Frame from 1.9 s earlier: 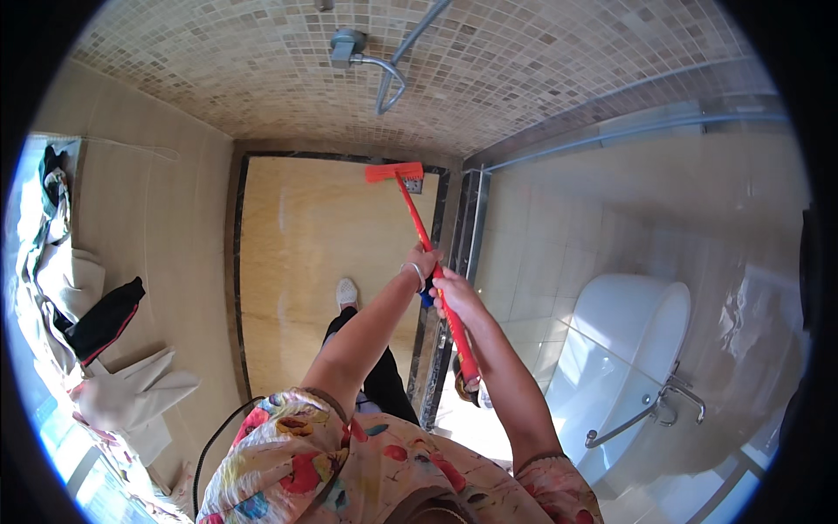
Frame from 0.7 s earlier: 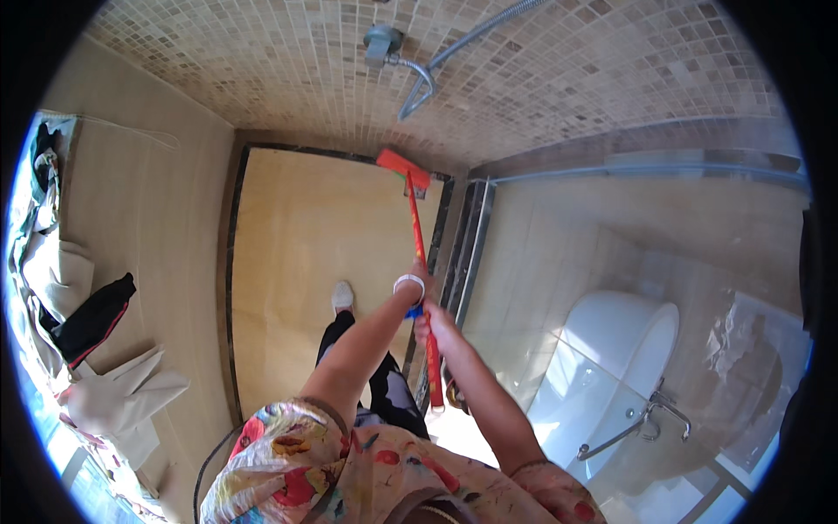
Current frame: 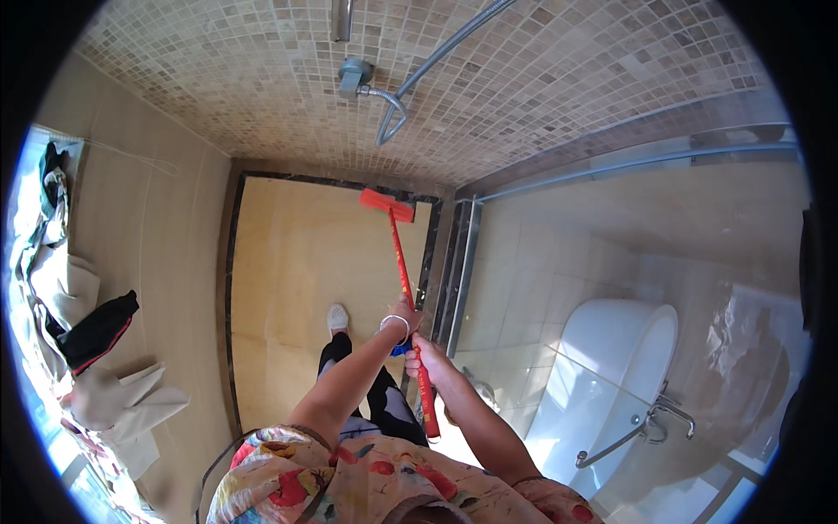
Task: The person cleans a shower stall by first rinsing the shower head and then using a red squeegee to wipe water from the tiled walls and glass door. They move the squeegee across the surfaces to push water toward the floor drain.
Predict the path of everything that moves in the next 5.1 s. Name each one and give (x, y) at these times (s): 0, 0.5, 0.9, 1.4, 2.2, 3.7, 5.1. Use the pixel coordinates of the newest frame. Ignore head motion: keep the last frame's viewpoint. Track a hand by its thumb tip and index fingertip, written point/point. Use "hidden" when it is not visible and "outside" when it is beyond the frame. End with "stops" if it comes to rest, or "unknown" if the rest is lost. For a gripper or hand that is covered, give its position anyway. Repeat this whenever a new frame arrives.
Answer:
red long-handled squeegee: (405, 279) (401, 275) (399, 278) (403, 267) (400, 271) (407, 262) (369, 274)
left hand: (419, 310)/(404, 295) (409, 308)/(397, 294) (409, 318)/(395, 302) (413, 307)/(400, 293) (410, 313)/(396, 298) (419, 305)/(402, 286) (391, 322)/(373, 306)
right hand: (415, 329)/(413, 340) (406, 326)/(404, 338) (406, 338)/(404, 349) (410, 326)/(407, 338) (408, 331)/(403, 344) (418, 325)/(413, 333) (394, 351)/(389, 344)

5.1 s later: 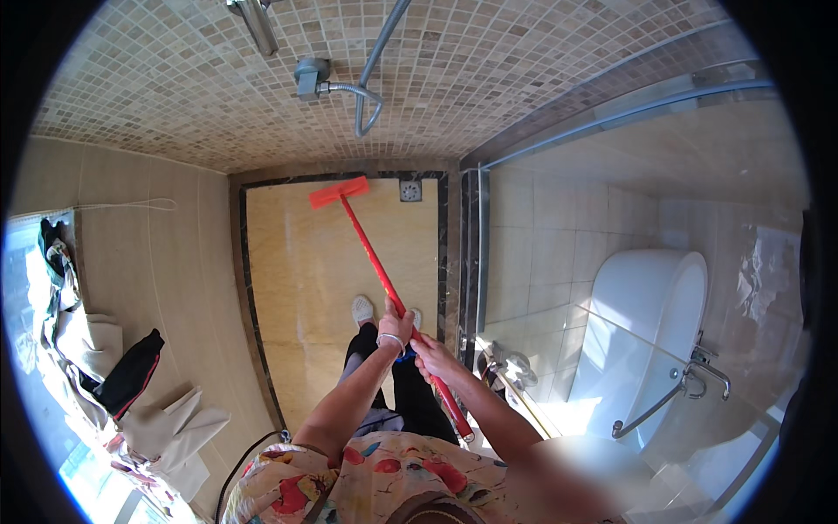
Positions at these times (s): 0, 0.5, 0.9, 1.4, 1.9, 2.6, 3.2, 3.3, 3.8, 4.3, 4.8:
red long-handled squeegee: (378, 269) (373, 273) (359, 280) (353, 289) (375, 288) (411, 311) (405, 301) (396, 285) (398, 311) (390, 274) (421, 264)
left hand: (409, 312)/(389, 299) (405, 315)/(382, 300) (392, 315)/(380, 310) (389, 318)/(375, 315) (407, 318)/(392, 314) (435, 339)/(421, 335) (422, 327)/(411, 324) (414, 315)/(403, 311) (424, 343)/(413, 339) (411, 306)/(398, 298) (437, 312)/(420, 290)
right hand: (413, 342)/(409, 335) (408, 344)/(403, 342) (397, 347)/(394, 345) (392, 355)/(391, 352) (405, 355)/(403, 349) (430, 371)/(427, 375) (418, 358)/(417, 361) (410, 346)/(409, 349) (434, 393)/(430, 379) (417, 353)/(413, 343) (440, 351)/(432, 355)

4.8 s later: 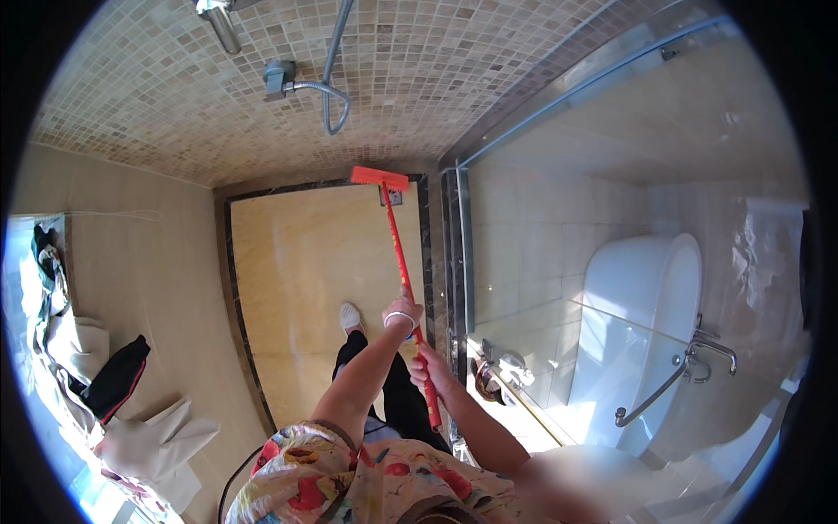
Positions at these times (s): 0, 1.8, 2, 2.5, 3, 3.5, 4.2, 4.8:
red long-handled squeegee: (401, 259) (396, 244) (391, 267) (398, 238) (395, 239) (398, 245) (385, 256) (395, 244)
left hand: (420, 309)/(403, 288) (418, 292)/(404, 282) (411, 307)/(398, 296) (411, 252)/(398, 245) (411, 265)/(401, 257) (413, 274)/(397, 259) (404, 285)/(389, 269) (413, 275)/(396, 261)
right hand: (424, 346)/(416, 350) (429, 327)/(416, 331) (417, 342)/(407, 350) (411, 281)/(415, 270) (408, 298)/(414, 283) (410, 306)/(417, 291) (399, 319)/(406, 302) (409, 309)/(416, 292)

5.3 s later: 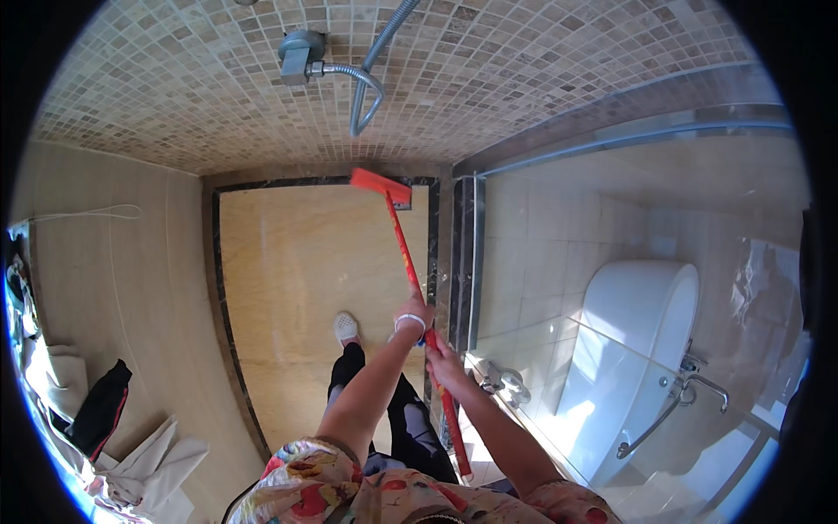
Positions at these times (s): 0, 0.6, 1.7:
red long-handled squeegee: (411, 271) (396, 282) (411, 272)
right hand: (424, 350)/(429, 332) (411, 363)/(414, 345) (422, 350)/(426, 333)

